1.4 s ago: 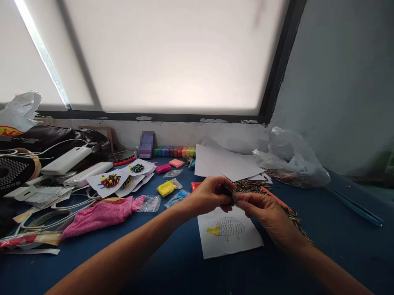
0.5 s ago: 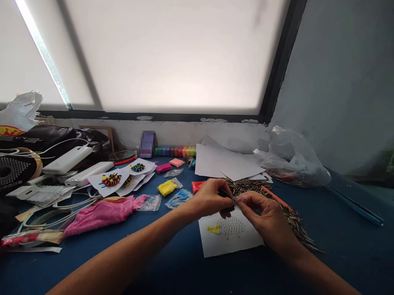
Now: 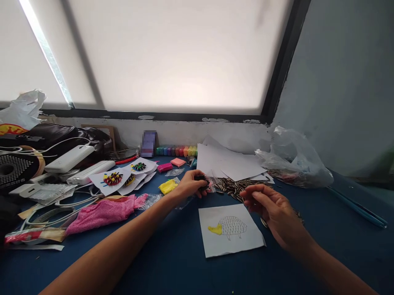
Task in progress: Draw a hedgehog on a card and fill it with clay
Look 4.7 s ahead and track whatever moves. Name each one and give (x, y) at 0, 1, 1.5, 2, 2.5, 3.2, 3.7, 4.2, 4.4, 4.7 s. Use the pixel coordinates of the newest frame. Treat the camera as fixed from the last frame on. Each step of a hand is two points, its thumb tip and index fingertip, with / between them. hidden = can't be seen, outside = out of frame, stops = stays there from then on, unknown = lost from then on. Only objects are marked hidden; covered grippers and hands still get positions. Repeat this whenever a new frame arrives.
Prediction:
black clay in clear bag: (205, 181) (206, 184) (205, 184) (206, 184) (206, 184) (206, 184) (206, 183) (221, 189) stops
left hand: (208, 184)/(208, 181) (204, 185)/(210, 184) (204, 186)/(210, 184) (204, 186)/(210, 184) (204, 185)/(210, 185) (204, 186)/(210, 184) (205, 185)/(210, 184) (216, 191)/(219, 191) (215, 193)/(217, 194) (215, 193)/(216, 196)
right hand: (249, 189)/(245, 191) (240, 195)/(239, 196) (239, 197)/(236, 201) (237, 198)/(237, 206) (238, 200)/(237, 203) (237, 199)/(236, 203) (230, 207)/(232, 215) (225, 221)/(220, 226) (223, 223)/(221, 229) (221, 222)/(218, 229)

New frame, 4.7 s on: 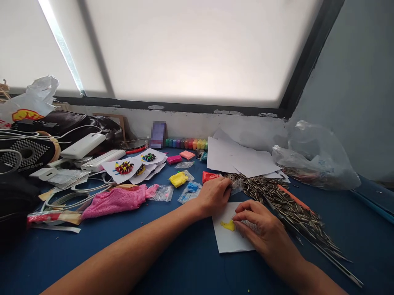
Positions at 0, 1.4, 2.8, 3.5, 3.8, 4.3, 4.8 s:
left hand: (228, 189)/(228, 192) (235, 183)/(237, 186) (231, 191)/(233, 194) (231, 192)/(234, 194) (231, 192)/(233, 194) (231, 192)/(233, 195) (235, 186)/(241, 184)
right hand: (236, 219)/(232, 227) (252, 198)/(243, 204) (235, 219)/(234, 227) (239, 219)/(231, 222) (245, 219)/(232, 217) (247, 223)/(229, 225) (259, 196)/(254, 199)

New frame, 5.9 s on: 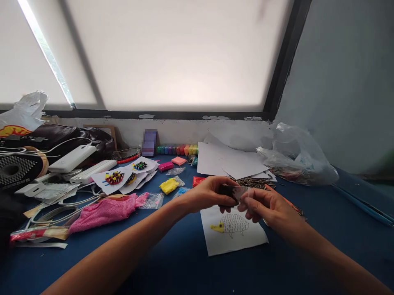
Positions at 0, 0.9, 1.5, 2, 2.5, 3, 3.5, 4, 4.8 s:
black clay in clear bag: (234, 193) (228, 185) (208, 174) (210, 186) stops
blue clay in clear bag: (181, 193) (181, 193) (181, 193) (181, 193) hidden hidden hidden (178, 200) (188, 202)
left hand: (240, 203)/(242, 192) (223, 180)/(223, 176) (202, 175)/(201, 172) (191, 165)/(194, 164) (193, 182)/(199, 182) (197, 174)/(204, 172) (200, 188)/(213, 177) (192, 191)/(198, 175) (189, 199)/(193, 188)
right hand: (239, 195)/(239, 207) (242, 192)/(240, 194) (237, 199)/(236, 205) (237, 201)/(236, 208) (234, 205)/(233, 212) (234, 205)/(232, 213) (236, 205)/(233, 212) (235, 206)/(234, 212) (235, 210)/(231, 214)

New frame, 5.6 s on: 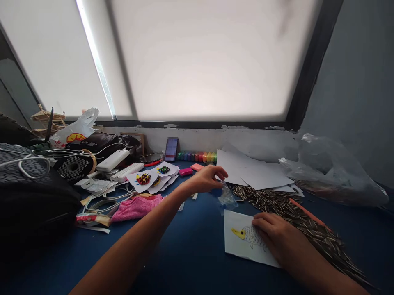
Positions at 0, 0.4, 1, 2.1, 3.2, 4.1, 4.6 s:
blue clay in clear bag: (225, 197) (233, 196) (251, 201) (255, 202) stops
left hand: (225, 187)/(228, 180) (235, 186)/(232, 183) (253, 198)/(251, 191) (258, 203)/(253, 206) (258, 208)/(256, 206) (264, 200)/(263, 209) (263, 196)/(261, 214)
right hand: (259, 227)/(248, 227) (256, 221)/(249, 222) (262, 205)/(260, 217) (261, 198)/(259, 215) (269, 194)/(264, 195) (264, 203)/(265, 211) (266, 206)/(256, 204)

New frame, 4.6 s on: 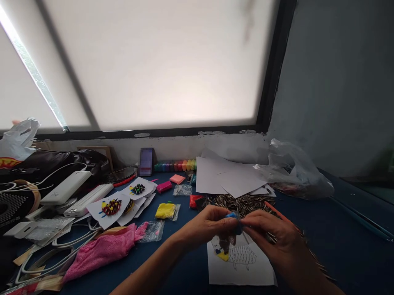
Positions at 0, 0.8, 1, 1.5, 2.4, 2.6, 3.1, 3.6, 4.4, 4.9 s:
blue clay in clear bag: (234, 221) (232, 222) (234, 223) (205, 210) (202, 208) (180, 208) stops
left hand: (239, 219)/(239, 235) (242, 231)/(242, 236) (243, 229)/(242, 233) (212, 205)/(207, 202) (200, 198)/(207, 193) (212, 213)/(216, 211) (212, 213)/(213, 215) (217, 231)/(214, 230) (217, 229)/(216, 231) (218, 228)/(217, 230)
right hand: (242, 227)/(234, 225) (241, 230)/(237, 239) (246, 219)/(244, 227) (250, 222)/(251, 239) (239, 222)/(238, 230) (237, 223)/(242, 234) (234, 225)/(234, 231) (233, 230)/(235, 238) (227, 243)/(225, 250) (222, 244)/(218, 249)

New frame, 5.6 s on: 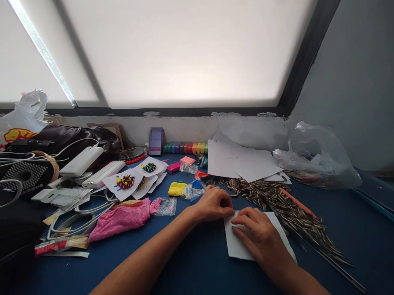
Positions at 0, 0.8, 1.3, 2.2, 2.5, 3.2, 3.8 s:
white card with hedgehog drawing: (254, 236) (254, 236) (254, 236) (254, 236) (254, 236) (251, 241) (243, 236)
left hand: (232, 211)/(230, 212) (231, 211)/(230, 212) (233, 212)/(230, 213) (232, 212)/(230, 212) (233, 212)/(230, 212) (225, 205)/(226, 207) (207, 189)/(213, 177)
right hand: (237, 225)/(233, 228) (250, 229)/(231, 231) (254, 228)/(232, 222) (253, 232)/(232, 232) (258, 225)/(237, 217) (265, 216)/(249, 212) (255, 217)/(245, 220)

